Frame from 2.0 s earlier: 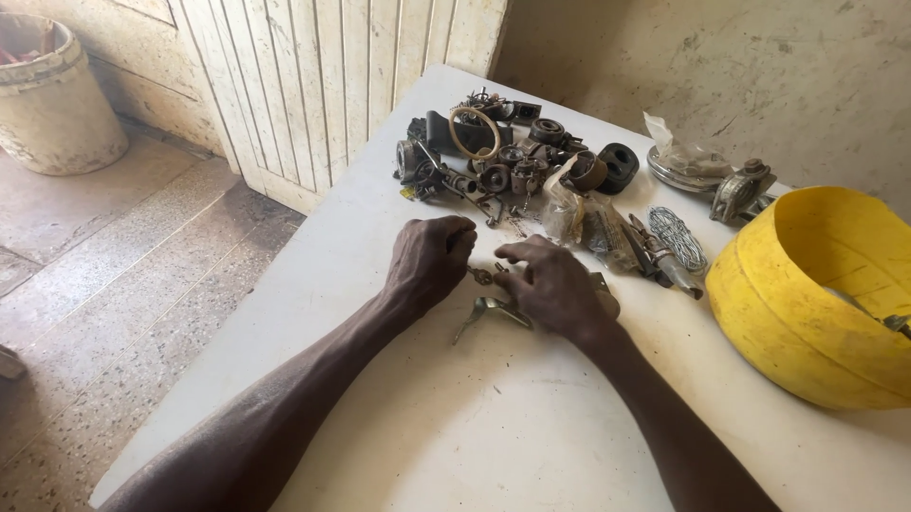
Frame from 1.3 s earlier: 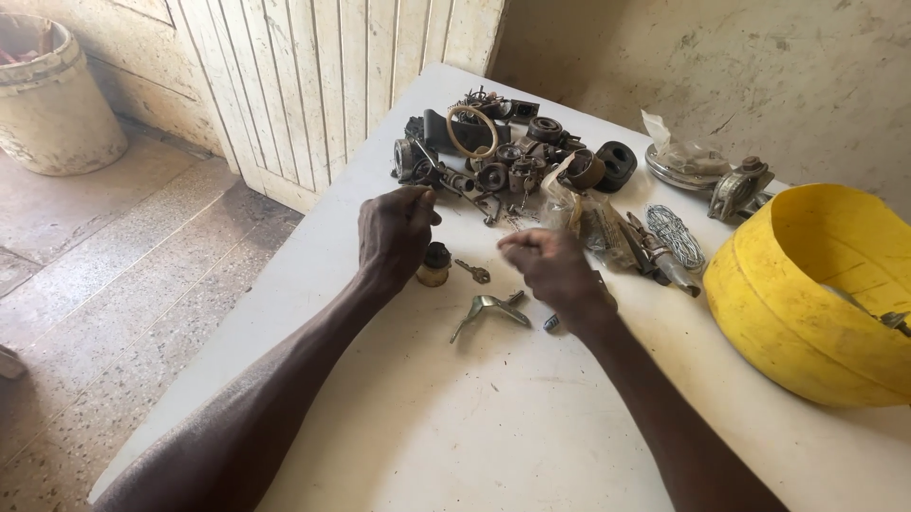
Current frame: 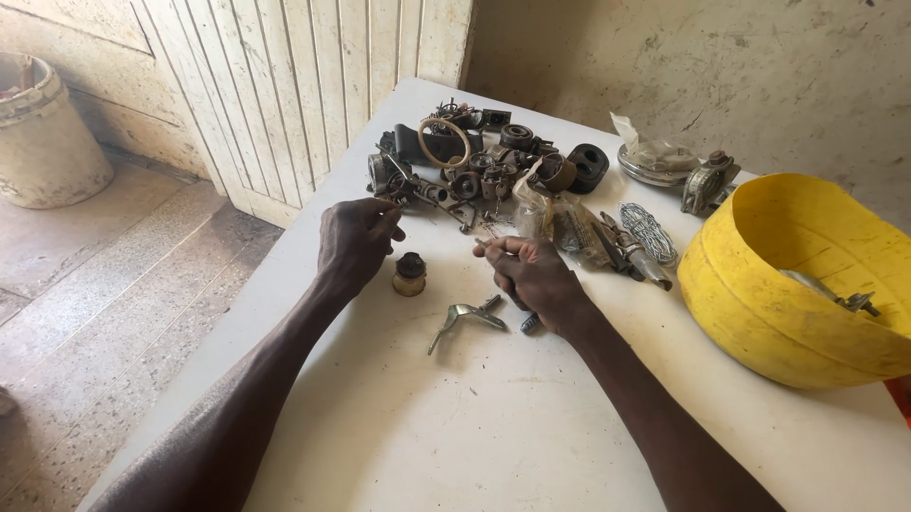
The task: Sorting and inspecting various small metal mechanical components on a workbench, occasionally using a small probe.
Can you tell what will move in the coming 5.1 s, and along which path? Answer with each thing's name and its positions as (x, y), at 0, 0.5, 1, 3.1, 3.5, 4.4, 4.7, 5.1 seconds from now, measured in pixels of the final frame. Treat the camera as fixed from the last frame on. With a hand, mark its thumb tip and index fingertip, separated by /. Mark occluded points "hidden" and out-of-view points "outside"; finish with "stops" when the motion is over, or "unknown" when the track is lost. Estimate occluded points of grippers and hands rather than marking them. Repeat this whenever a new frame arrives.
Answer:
small metal key: (484, 245) (465, 225) (462, 234) hidden outside hidden hidden hidden
left hand: (394, 214)/(398, 208) (412, 228)/(416, 221) (414, 225)/(418, 220) (557, 402)/(569, 379) (563, 395)/(570, 378) (538, 384)/(569, 392) (566, 382)/(572, 374) (574, 396)/(567, 388)
right hand: (488, 249)/(479, 254) (471, 226)/(470, 227) (470, 240)/(477, 239) unknown

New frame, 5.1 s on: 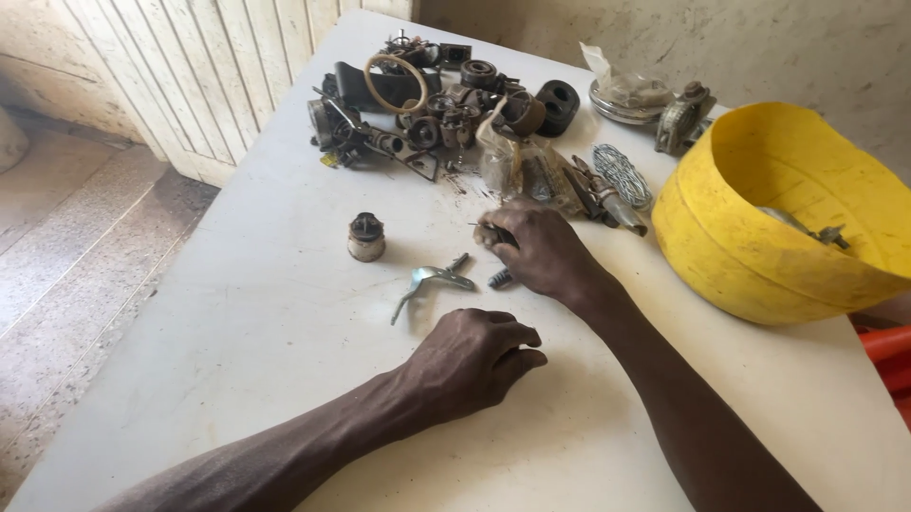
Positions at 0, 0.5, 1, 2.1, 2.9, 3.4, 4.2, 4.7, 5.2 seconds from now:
rectangular metal lock plate: (537, 245) (537, 245) (537, 245) (523, 251) (516, 310) (520, 320) (505, 346) (509, 333) (501, 337)
short silver bolt: hidden hidden hidden hidden hidden hidden (572, 304) (532, 315) (555, 249)
small beige block: (484, 235) (471, 252) stops
left hand: (541, 355)/(534, 347) (539, 350)/(523, 358) (497, 340)/(536, 333) (517, 314)/(530, 310) (494, 289)/(500, 305) (501, 287)/(513, 312) (520, 288)/(525, 330) (530, 326)/(540, 306) (531, 312)/(529, 317)
right hand: (481, 238)/(481, 222) (507, 231)/(493, 210) (560, 188)/(547, 191) (522, 238)/(533, 233) (580, 285)/(572, 297) (570, 295)/(560, 311) (580, 289)/(566, 293) (549, 319)/(542, 310) (559, 252)/(556, 238)

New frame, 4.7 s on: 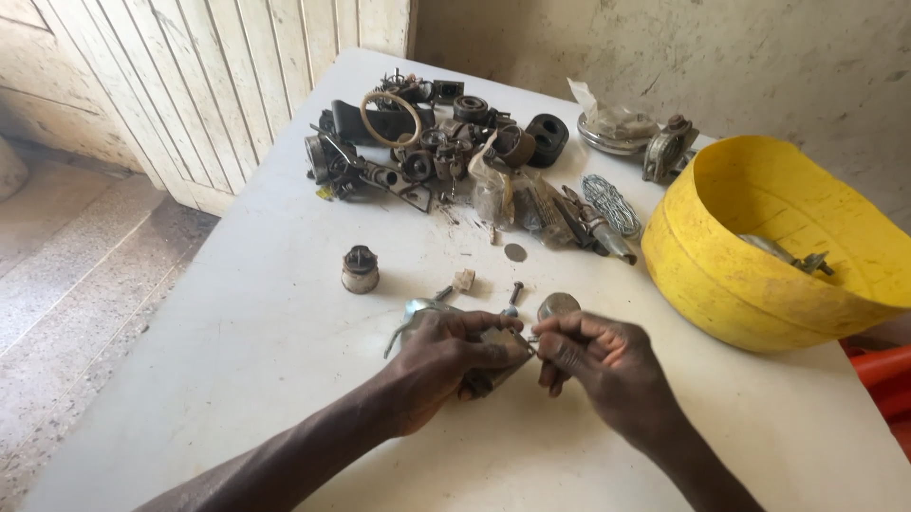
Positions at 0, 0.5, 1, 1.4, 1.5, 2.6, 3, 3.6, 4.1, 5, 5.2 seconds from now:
rectangular metal lock plate: (497, 361) (497, 363) (498, 361) (503, 366) (503, 367) (504, 374) (505, 373) (505, 374) (509, 370) (509, 381) (511, 385)
short silver bolt: (522, 341) (545, 275) hidden hidden hidden hidden hidden hidden hidden (528, 272) (528, 272)
small dark screw: hidden hidden hidden hidden hidden hidden hidden hidden (485, 246) (528, 367) (525, 366)
left hand: (519, 353)/(530, 332) (520, 339)/(519, 344) (517, 340)/(519, 337) (522, 349)/(521, 342) (521, 348)/(519, 343) (527, 362)/(524, 356) (525, 359)/(522, 354) (526, 363)/(520, 354) (526, 367)/(535, 352) (516, 415)/(500, 386) (506, 414)/(511, 366)
right hand: (539, 345)/(532, 336) (548, 278)/(545, 264) (483, 226)/(472, 217) (441, 197)/(413, 188) (448, 202)/(418, 190) (444, 194)/(439, 218) (448, 182)/(441, 173) (439, 182)/(441, 201) (488, 255)/(496, 261) (537, 368)/(525, 366) (535, 366)/(518, 365)

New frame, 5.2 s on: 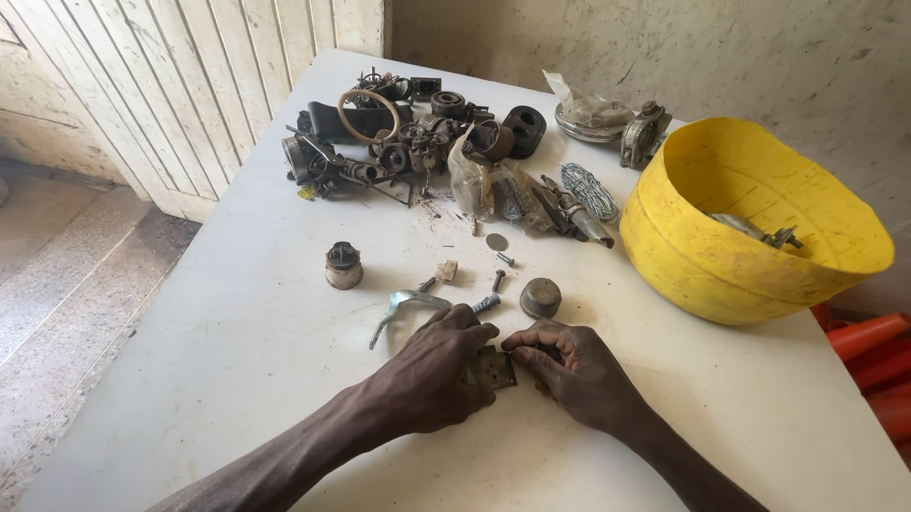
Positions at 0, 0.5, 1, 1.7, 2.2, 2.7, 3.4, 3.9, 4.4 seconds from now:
rectangular metal lock plate: (492, 370) (496, 365) (504, 361) (506, 351) (503, 352) (498, 370) (489, 363) hidden hidden
small dark screw: (507, 351) hidden hidden (529, 334) (523, 335) hidden hidden hidden hidden
left hand: (489, 398)/(493, 352) (494, 387)/(515, 337) (501, 387)/(513, 339) (526, 384)/(511, 345) (525, 365)/(525, 346) (523, 338)/(527, 350) (506, 334)/(506, 341) (505, 358)/(511, 357) (505, 352)/(509, 354)
right hand: (516, 350)/(500, 351) (517, 353)/(505, 334) (528, 355)/(527, 347) (543, 334)/(520, 326) (527, 346)/(518, 332) (526, 349)/(515, 340) (538, 296)/(529, 292) (375, 202)/(389, 167) (319, 179)/(322, 177)

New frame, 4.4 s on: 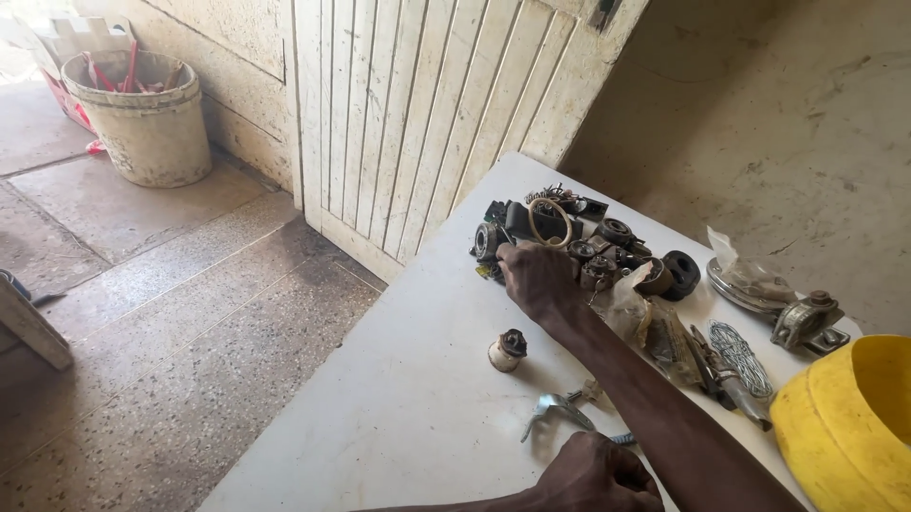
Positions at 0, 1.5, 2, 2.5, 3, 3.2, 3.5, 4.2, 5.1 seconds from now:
rectangular metal lock plate: hidden (673, 462) (701, 473) (691, 467) (688, 461) (686, 462) (667, 450) (643, 419) (636, 427)
long dark screw: hidden (731, 485) (739, 484) (752, 496) (731, 484) (718, 480) (706, 467) (676, 447) (671, 436)
left hand: (646, 497)/(650, 502) (687, 479)/(675, 431) (710, 494)/(704, 443) (710, 489)/(701, 437) (704, 479)/(705, 439) (703, 476)/(705, 441) (693, 455)/(693, 434) (657, 425)/(670, 395) (649, 425)/(668, 399)
right hand: (501, 264)/(505, 263) (746, 509)/(742, 486) (762, 510)/(751, 490) (768, 511)/(761, 497) outside/(743, 485) (740, 503)/(716, 489) (722, 472)/(707, 493) (702, 500)/(690, 484) (714, 481)/(686, 498)

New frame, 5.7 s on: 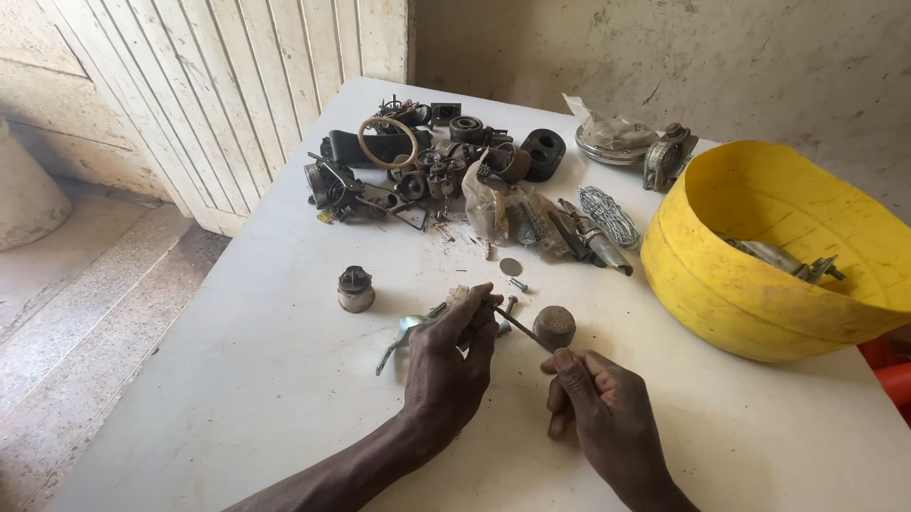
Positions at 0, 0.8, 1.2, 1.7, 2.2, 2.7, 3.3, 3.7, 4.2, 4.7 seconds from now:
long dark screw: (524, 330) (518, 353) (517, 359) (527, 346) stops
left hand: (490, 324)/(491, 284) (491, 327)/(504, 299) (494, 330)/(496, 297) (501, 330)/(499, 296) (500, 330)/(503, 297) (501, 330)/(502, 297) (497, 330)/(507, 301) stops
right hand: (559, 353)/(540, 377) (548, 370)/(542, 370) (515, 385)/(531, 368) (542, 374)/(548, 371) (548, 375)/(548, 371) (549, 374)/(547, 366) (542, 361)/(527, 373) (550, 363)/(529, 383) (541, 365)/(542, 389) (541, 369)/(534, 389)

